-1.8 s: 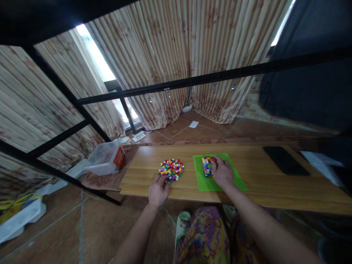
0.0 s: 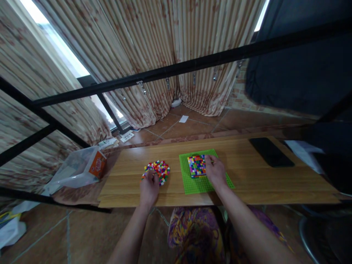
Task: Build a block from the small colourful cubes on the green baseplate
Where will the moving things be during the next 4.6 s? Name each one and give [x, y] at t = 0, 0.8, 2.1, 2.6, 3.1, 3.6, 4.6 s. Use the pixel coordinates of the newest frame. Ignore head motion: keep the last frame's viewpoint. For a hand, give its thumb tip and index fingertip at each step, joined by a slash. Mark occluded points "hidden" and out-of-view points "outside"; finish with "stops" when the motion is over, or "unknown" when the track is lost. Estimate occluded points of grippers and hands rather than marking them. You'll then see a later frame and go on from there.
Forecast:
left hand: [155, 176]/[158, 176] [178, 166]/[180, 163] [186, 159]/[190, 161] [188, 162]/[191, 157] [189, 157]/[193, 160] [166, 177]/[165, 174] [166, 177]/[166, 176]
right hand: [207, 155]/[205, 157] [206, 157]/[205, 156] [202, 157]/[198, 154] stops

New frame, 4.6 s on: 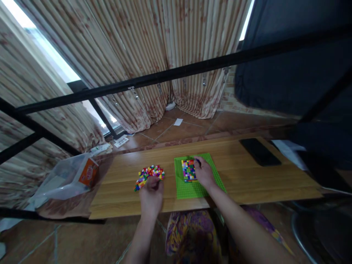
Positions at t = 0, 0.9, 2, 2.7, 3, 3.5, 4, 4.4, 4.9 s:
left hand: [160, 183]/[161, 181] [183, 161]/[188, 156] [186, 158]/[189, 159] [186, 159]/[189, 158] [186, 159]/[189, 158] [157, 189]/[161, 185] [132, 183]/[130, 178] [145, 173]/[147, 168] [151, 173]/[153, 169]
right hand: [196, 161]/[193, 158] [195, 161]/[192, 157] [196, 161]/[193, 158] [196, 161]/[194, 159] [196, 162]/[194, 159] [197, 162]/[195, 159] [160, 199]/[155, 200] [158, 192]/[157, 194] [159, 192]/[159, 193]

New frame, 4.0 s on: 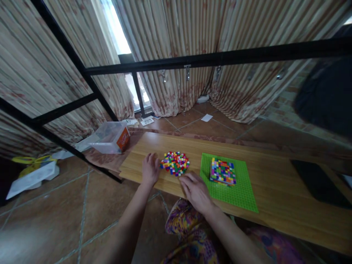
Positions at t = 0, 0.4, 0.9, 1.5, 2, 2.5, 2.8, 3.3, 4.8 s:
pile of small colourful cubes: [175, 163] [179, 162] [183, 162] stops
small white cube: hidden hidden hidden hidden [187, 170] [226, 158] [217, 157] [218, 158] hidden
left hand: [158, 160]/[157, 154] [172, 154]/[173, 151] [178, 157]/[179, 154] [172, 155]/[173, 153] stops
right hand: [183, 183]/[177, 182] [180, 176]/[178, 177] [181, 176]/[180, 178] [184, 177]/[183, 176] [187, 172]/[185, 173] [227, 158]/[223, 155] [219, 159]/[214, 157] [218, 159]/[216, 154] [223, 156]/[218, 155]

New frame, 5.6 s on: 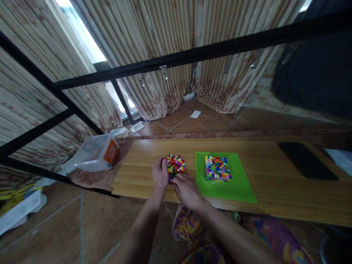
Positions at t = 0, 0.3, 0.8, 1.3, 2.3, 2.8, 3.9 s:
right hand: [173, 185]/[173, 186] [173, 185]/[172, 186] [225, 152]/[217, 150] [216, 155]/[209, 149] [214, 157]/[209, 150] [212, 151]/[210, 158] [174, 181]/[174, 184]

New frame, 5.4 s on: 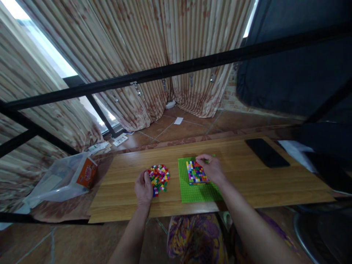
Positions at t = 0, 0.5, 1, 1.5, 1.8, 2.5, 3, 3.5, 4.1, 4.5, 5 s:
right hand: [197, 159]/[196, 160] [194, 161]/[193, 161] [194, 162]/[193, 162] [192, 159]/[190, 160] [193, 160]/[191, 164] [163, 193]/[163, 191] [166, 195]/[165, 196] [168, 194]/[165, 196] [167, 195]/[165, 196] [165, 197]/[162, 197] [168, 194]/[164, 193]

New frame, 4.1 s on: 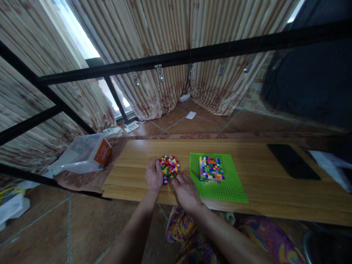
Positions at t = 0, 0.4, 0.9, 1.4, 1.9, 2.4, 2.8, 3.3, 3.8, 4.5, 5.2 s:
right hand: [176, 185]/[173, 185] [174, 186]/[171, 186] [177, 184]/[172, 183] [177, 183]/[173, 183] [177, 183]/[173, 183] [176, 179]/[175, 180] [183, 172]/[180, 175] [223, 155]/[216, 154] [214, 158]/[208, 147] [212, 156]/[208, 148] [210, 157]/[209, 148]

